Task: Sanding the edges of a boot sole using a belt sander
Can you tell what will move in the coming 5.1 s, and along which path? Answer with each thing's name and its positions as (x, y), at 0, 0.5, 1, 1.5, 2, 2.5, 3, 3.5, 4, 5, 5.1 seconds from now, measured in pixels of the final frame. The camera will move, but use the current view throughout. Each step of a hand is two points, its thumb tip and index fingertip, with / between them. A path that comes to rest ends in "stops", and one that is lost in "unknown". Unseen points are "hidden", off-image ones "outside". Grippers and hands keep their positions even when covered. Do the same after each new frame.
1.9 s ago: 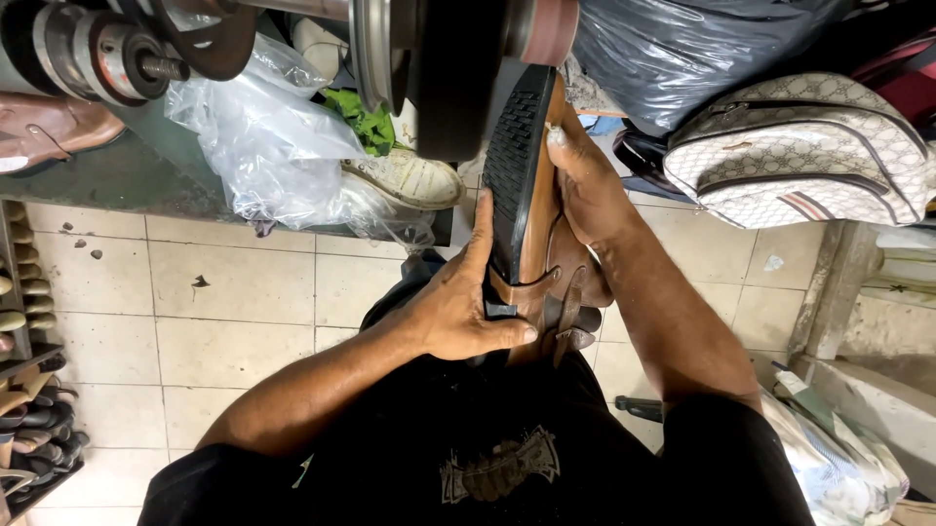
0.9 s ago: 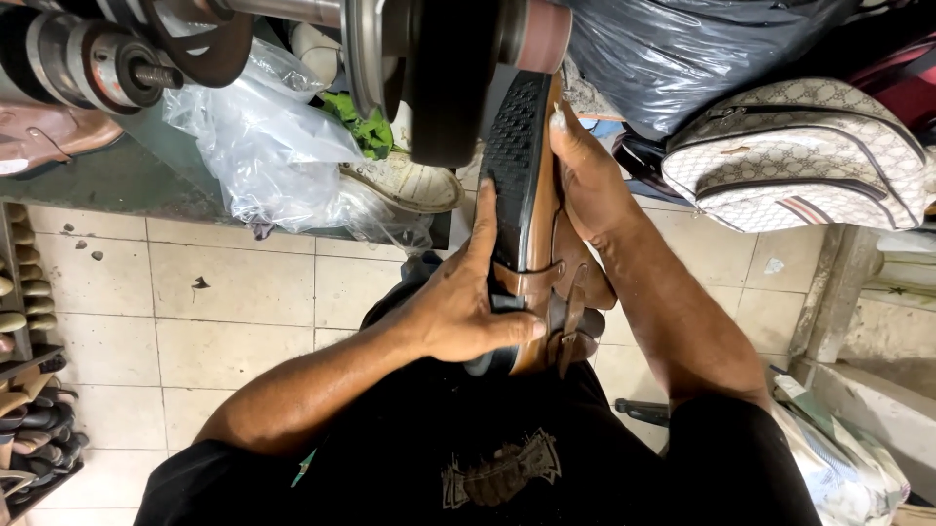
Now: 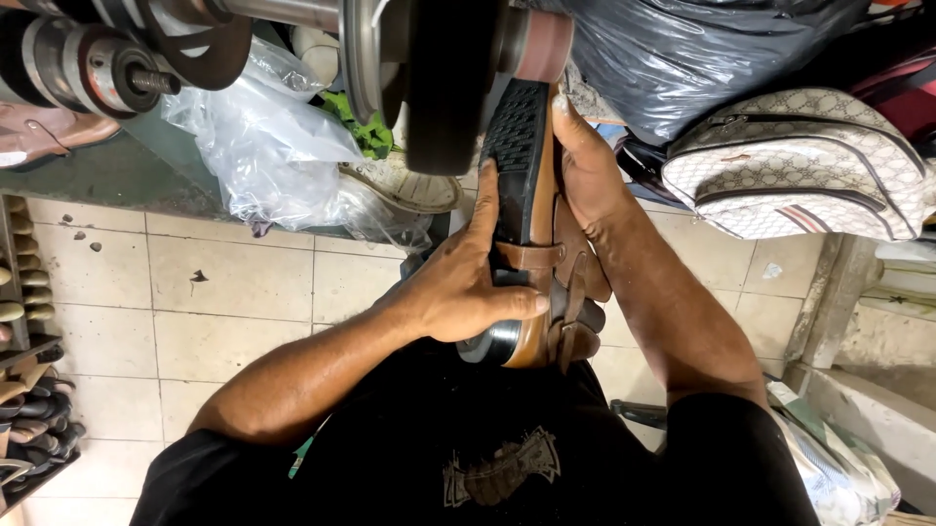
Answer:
brown leather boot with straps and black sole: (538, 209) (540, 195) (535, 235) (539, 210) (541, 197) (523, 244) (537, 213) (539, 205) (542, 233) stops
left hand: (547, 301)/(486, 159) (548, 279)/(487, 141) (541, 339)/(480, 189) (551, 298)/(483, 153) (552, 280)/(482, 144) (498, 392)/(474, 232) (523, 320)/(494, 183) (532, 319)/(497, 178) (529, 365)/(502, 212) (532, 376)/(504, 222) (534, 366)/(504, 213)
right hand: (560, 101)/(513, 96) (559, 88)/(510, 95) (553, 131)/(514, 110) (560, 99)/(510, 105) (561, 91)/(515, 97) (544, 131)/(510, 118) (556, 84)/(501, 103) (557, 81)/(506, 99) (564, 100)/(521, 95) (565, 106)/(523, 103) (565, 100)/(525, 94)

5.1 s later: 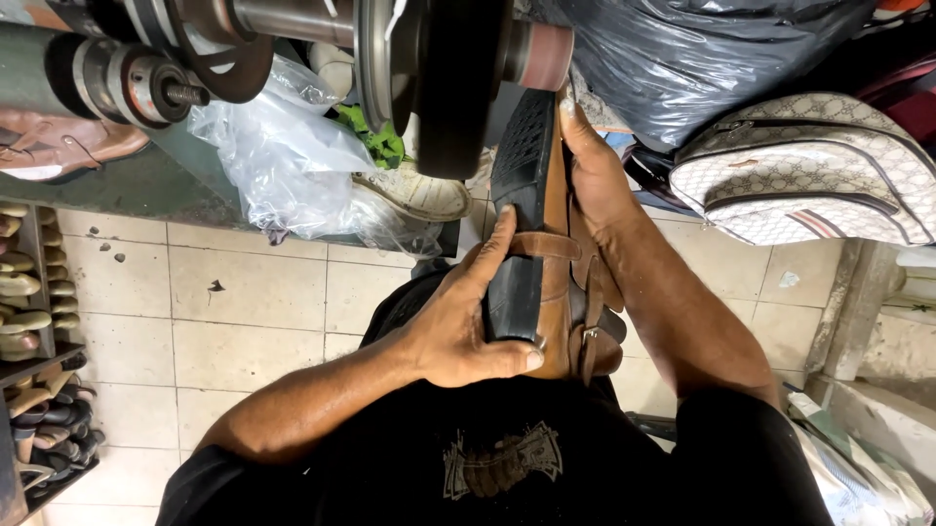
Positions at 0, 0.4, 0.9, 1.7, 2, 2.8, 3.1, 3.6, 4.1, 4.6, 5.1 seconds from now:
brown leather boot with straps and black sole: (550, 228) (550, 213) (547, 249) (549, 216) (548, 205) (556, 178) (555, 169) (551, 203) (544, 243) (543, 202) (541, 214)
left hand: (540, 356)/(509, 208) (538, 328)/(512, 194) (529, 393)/(501, 239) (535, 333)/(507, 192) (540, 317)/(507, 182) (561, 239)/(513, 139) (571, 221)/(514, 131) (562, 311)/(505, 175) (533, 390)/(498, 228) (539, 314)/(504, 179) (528, 336)/(499, 192)
right hand: (568, 100)/(530, 96) (568, 91)/(529, 92) (564, 124)/(536, 101) (568, 94)/(536, 81) (568, 89)/(524, 91) (546, 84)/(527, 95) (544, 107)/(516, 91) (557, 90)/(510, 113) (562, 117)/(506, 130) (557, 85)/(511, 103) (563, 89)/(506, 114)

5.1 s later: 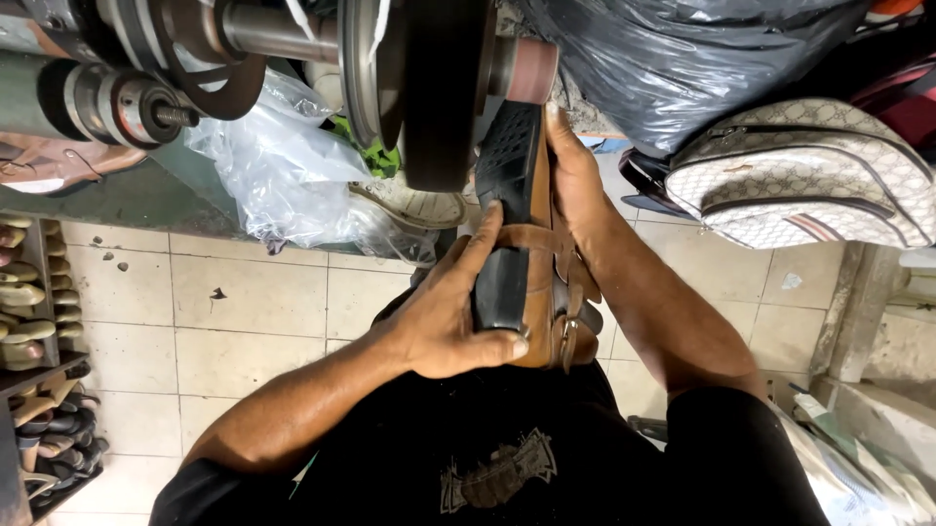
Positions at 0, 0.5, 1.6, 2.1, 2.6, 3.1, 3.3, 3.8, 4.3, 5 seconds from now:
brown leather boot with straps and black sole: (534, 225) (524, 263) (533, 215) (531, 262) (536, 226) (535, 238) (531, 272) (565, 339) (612, 471) (472, 414)
left hand: (521, 346)/(492, 204) (499, 406)/(481, 257) (520, 330)/(494, 195) (509, 398)/(487, 252) (521, 345)/(495, 205) (516, 364)/(493, 219) (495, 411)/(482, 266) (493, 400)/(507, 295) (589, 489)/(585, 433) (454, 407)/(462, 385)
right hand: (554, 102)/(498, 127) (544, 156)/(535, 105) (552, 95)/(526, 76) (550, 149)/(535, 108) (550, 108)/(528, 84) (550, 119)/(527, 95) (556, 169)/(549, 114) (602, 312)/(704, 236) (649, 462)/(784, 430) outside

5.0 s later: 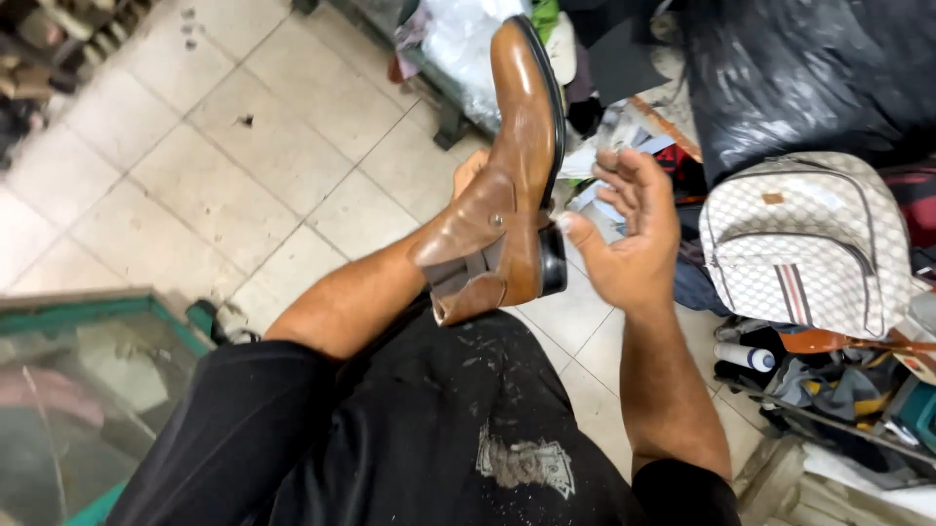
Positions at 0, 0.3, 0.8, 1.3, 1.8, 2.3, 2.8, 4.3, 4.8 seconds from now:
brown leather boot with straps and black sole: (515, 183) (482, 175) (490, 173) (523, 176) (607, 169) (666, 45) (707, 2) outside outside
left hand: (513, 157)/(529, 148) (478, 138)/(491, 133) (489, 139)/(498, 139) (521, 145)/(525, 153) (572, 188)/(580, 161) (629, 63)/(654, 25) (678, 12)/outside outside outside
right hand: (559, 222)/(626, 152) (538, 242)/(559, 191) (536, 236)/(543, 200) (555, 243)/(564, 205) (583, 184)/(645, 134) (635, 58)/(682, 43) (663, 19)/outside outside outside

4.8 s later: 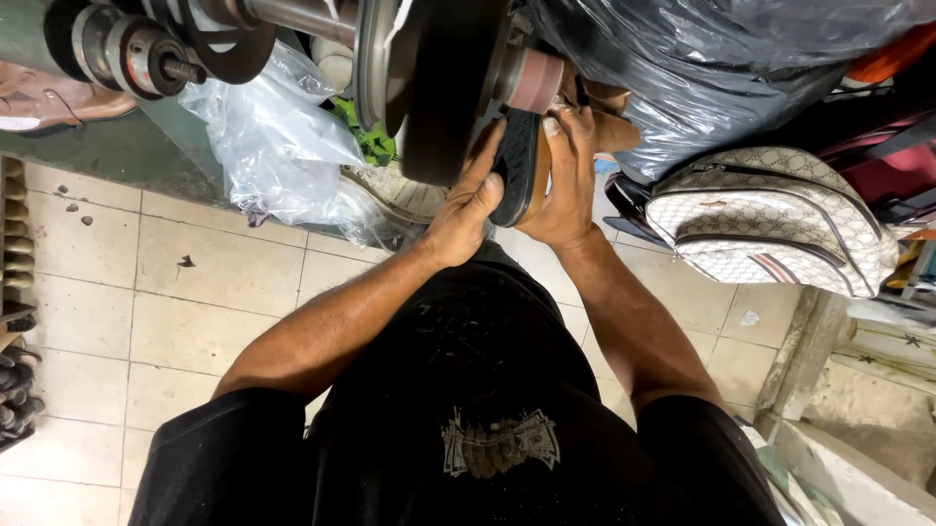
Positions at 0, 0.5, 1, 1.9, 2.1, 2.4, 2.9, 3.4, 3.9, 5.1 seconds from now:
left hand: (498, 179)/(503, 124) (502, 215)/(503, 138) (498, 226)/(501, 145) (496, 157)/(504, 112) (498, 147)/(504, 107) (500, 135)/(518, 102) (502, 198)/(507, 138) (504, 198)/(508, 140) (505, 165)/(511, 125) (497, 160)/(502, 125)
right hand: (490, 175)/(548, 122) (502, 184)/(534, 141) (493, 195)/(547, 142) (502, 150)/(549, 97) (504, 149)/(548, 91) (509, 151)/(544, 88) (488, 187)/(552, 121) (489, 187)/(554, 120) (498, 155)/(546, 97) (499, 177)/(524, 120)

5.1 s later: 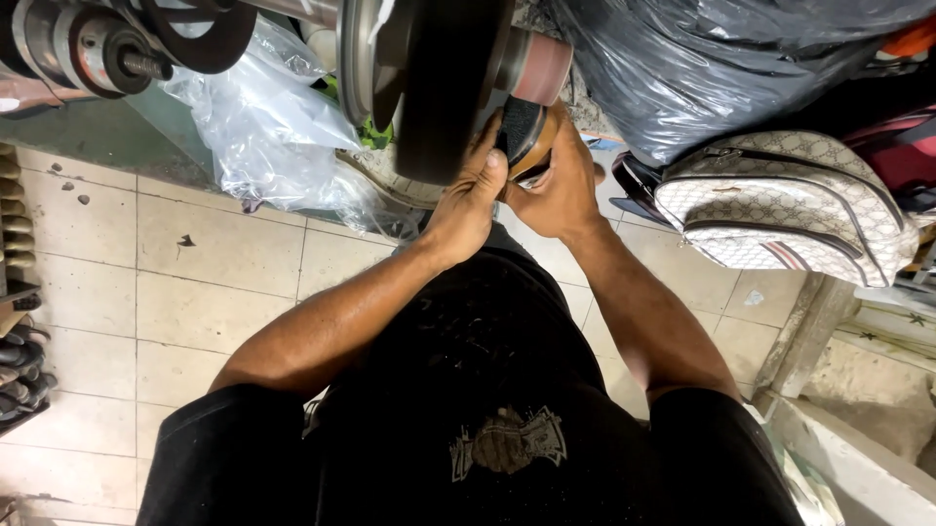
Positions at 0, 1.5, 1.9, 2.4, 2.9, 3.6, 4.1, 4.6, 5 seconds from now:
brown leather boot with straps and black sole: (534, 137) (528, 155) (522, 177) (526, 199) (539, 197) (554, 182) (479, 279) (458, 242) (457, 313)
left hand: (495, 154)/(501, 112) (514, 162)/(512, 111) (521, 182)/(506, 109) (543, 240)/(508, 103) (551, 247)/(503, 111) (587, 215)/(520, 112) (468, 323)/(436, 206) (452, 216)/(451, 163) (440, 329)/(410, 217)
right hand: (498, 169)/(525, 108) (493, 188)/(509, 122) (513, 181)/(506, 114) (537, 149)/(514, 108) (564, 92)/(528, 89) (556, 77)/(541, 90) (460, 193)/(467, 159) (457, 153)/(450, 155) (445, 211)/(443, 178)

